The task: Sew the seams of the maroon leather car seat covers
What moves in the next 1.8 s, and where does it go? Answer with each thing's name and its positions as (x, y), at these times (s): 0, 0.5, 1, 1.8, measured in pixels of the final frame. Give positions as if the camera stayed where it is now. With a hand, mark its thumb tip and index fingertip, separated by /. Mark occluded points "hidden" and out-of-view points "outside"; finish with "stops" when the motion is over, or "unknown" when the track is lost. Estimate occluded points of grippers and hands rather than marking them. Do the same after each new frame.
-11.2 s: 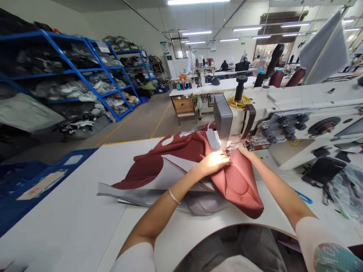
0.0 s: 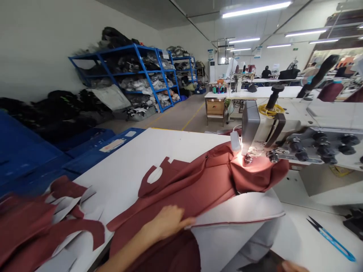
maroon leather seat cover with grey backing: (204, 204) (214, 214) (228, 229) (226, 212)

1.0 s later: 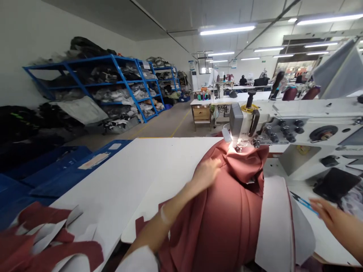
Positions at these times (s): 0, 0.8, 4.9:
maroon leather seat cover with grey backing: (230, 208) (226, 199) (228, 194)
left hand: (219, 170)/(224, 165) (210, 168)/(213, 170) (245, 169)/(240, 161)
right hand: (308, 209)/(306, 205) (236, 176)/(235, 171) unknown

